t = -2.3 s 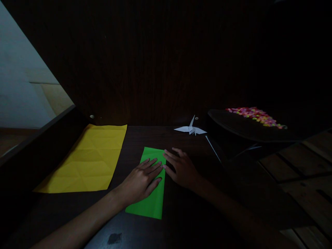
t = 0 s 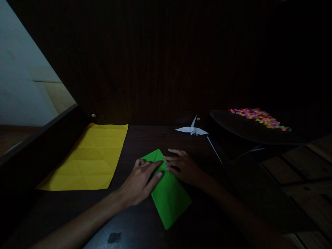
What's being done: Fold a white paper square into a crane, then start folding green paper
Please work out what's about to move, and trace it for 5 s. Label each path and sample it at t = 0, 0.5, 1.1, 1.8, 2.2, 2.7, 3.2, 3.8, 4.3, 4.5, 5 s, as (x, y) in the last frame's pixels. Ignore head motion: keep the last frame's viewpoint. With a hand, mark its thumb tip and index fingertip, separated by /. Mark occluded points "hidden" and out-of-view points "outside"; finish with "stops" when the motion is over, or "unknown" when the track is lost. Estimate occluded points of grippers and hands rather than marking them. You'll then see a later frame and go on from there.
green origami paper: (164, 185) (166, 187) (166, 187) (166, 186) (166, 186) (157, 186) (152, 183) (153, 172) (161, 166) (154, 159) (149, 157)
left hand: (161, 176)/(165, 164) (157, 169)/(160, 160) (157, 188)/(160, 159) (154, 194)/(162, 171) (155, 182)/(162, 168) (153, 173)/(159, 166) (153, 168)/(149, 150) (153, 167)/(151, 153) (146, 166)/(154, 160) (145, 165)/(154, 161) (152, 175)/(156, 170)
right hand: (167, 169)/(162, 166) (166, 171)/(161, 168) (167, 171)/(161, 167) (167, 176)/(163, 167) (167, 168)/(163, 159) (166, 170)/(165, 165) (169, 166)/(169, 152) (171, 165)/(170, 152) (178, 165)/(171, 166) (174, 168)/(167, 172) (170, 169)/(166, 170)

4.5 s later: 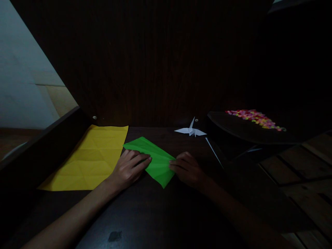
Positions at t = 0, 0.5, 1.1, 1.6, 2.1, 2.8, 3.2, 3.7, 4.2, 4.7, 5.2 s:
green origami paper: (154, 159) (149, 157) (149, 159) (146, 166) (153, 182) (158, 186) (165, 192) (172, 193) (172, 193) (172, 193) (169, 183)
left hand: (145, 165)/(154, 161) (152, 175)/(156, 170) (155, 170)/(157, 158) (158, 180)/(162, 167) (157, 195)/(166, 172) (164, 196)/(168, 171) (160, 203)/(169, 178) (163, 206)/(168, 173) (163, 207)/(169, 172) (164, 206)/(169, 171) (163, 192)/(162, 163)
right hand: (173, 168)/(166, 172) (170, 170)/(166, 170) (169, 163)/(168, 159) (169, 161)/(169, 157) (168, 159)/(170, 157) (167, 164)/(163, 156) (168, 164)/(163, 156) (170, 163)/(162, 157) (166, 163)/(161, 154) (166, 164)/(161, 153) (169, 164)/(163, 158)

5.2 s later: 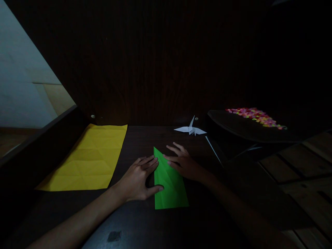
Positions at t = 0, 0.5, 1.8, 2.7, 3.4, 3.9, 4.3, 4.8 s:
green origami paper: (168, 182) (168, 186) (168, 182) (169, 180) (166, 171) (165, 162) (165, 163) (161, 145)
left hand: (162, 191)/(161, 162) (156, 171)/(158, 168) (155, 172)/(159, 159) (159, 177)/(157, 163) (152, 163)/(151, 168) (150, 164)/(154, 163) (154, 167)/(160, 166) (155, 161)/(153, 161)
right hand: (169, 163)/(162, 157) (165, 167)/(157, 160) (176, 165)/(172, 165) (165, 165)/(165, 164) (169, 159)/(167, 149) (172, 161)/(168, 158) (173, 164)/(169, 165) (159, 172)/(164, 177)

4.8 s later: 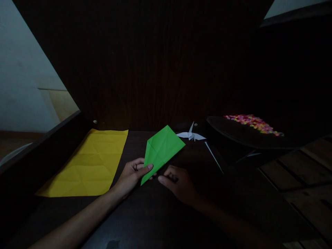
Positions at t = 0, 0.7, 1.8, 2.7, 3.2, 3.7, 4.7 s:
green origami paper: (161, 150) (163, 156) (165, 168) (164, 172) (167, 171) (167, 171) (169, 166)
left hand: (155, 166)/(153, 166) (159, 172)/(161, 175) (153, 172)/(156, 167) (155, 178)/(158, 171) (155, 184)/(158, 175) (151, 182)/(154, 179) (151, 180)/(156, 176)
right hand: (159, 178)/(164, 183) (164, 169)/(168, 177) (177, 157)/(178, 147) (158, 181)/(156, 171) (159, 182)/(157, 182) (159, 181)/(154, 175) (163, 178)/(157, 170)

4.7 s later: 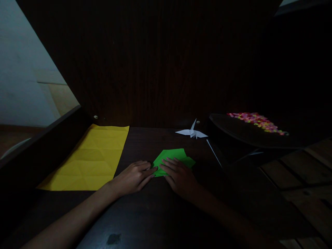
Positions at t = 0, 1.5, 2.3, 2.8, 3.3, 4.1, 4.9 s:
green origami paper: (171, 163) (171, 167) (171, 168) (170, 168) (169, 169) (169, 168) (170, 172)
right hand: (164, 175)/(158, 167) (162, 175)/(160, 172) (163, 174)/(159, 169) (164, 173)/(161, 163) (165, 172)/(164, 158) (167, 169)/(165, 163) (175, 170)/(168, 171)

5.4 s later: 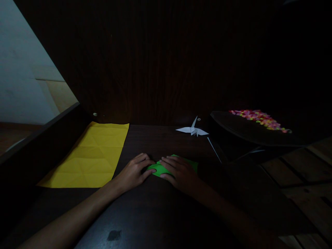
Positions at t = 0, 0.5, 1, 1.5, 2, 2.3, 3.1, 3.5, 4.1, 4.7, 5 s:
green origami paper: (171, 169) (170, 169) (173, 161) stops
left hand: (155, 170)/(157, 166) (154, 169)/(156, 167) (152, 169)/(159, 168) (150, 174)/(163, 168) (149, 176)/(163, 170) (150, 176)/(163, 170) (149, 178)/(163, 171) (151, 177)/(162, 172) (150, 178)/(162, 173) (155, 170)/(162, 167) (153, 169)/(162, 167)
right hand: (162, 174)/(158, 163) (161, 179)/(158, 166) (166, 171)/(161, 162) (168, 172)/(160, 167) stops

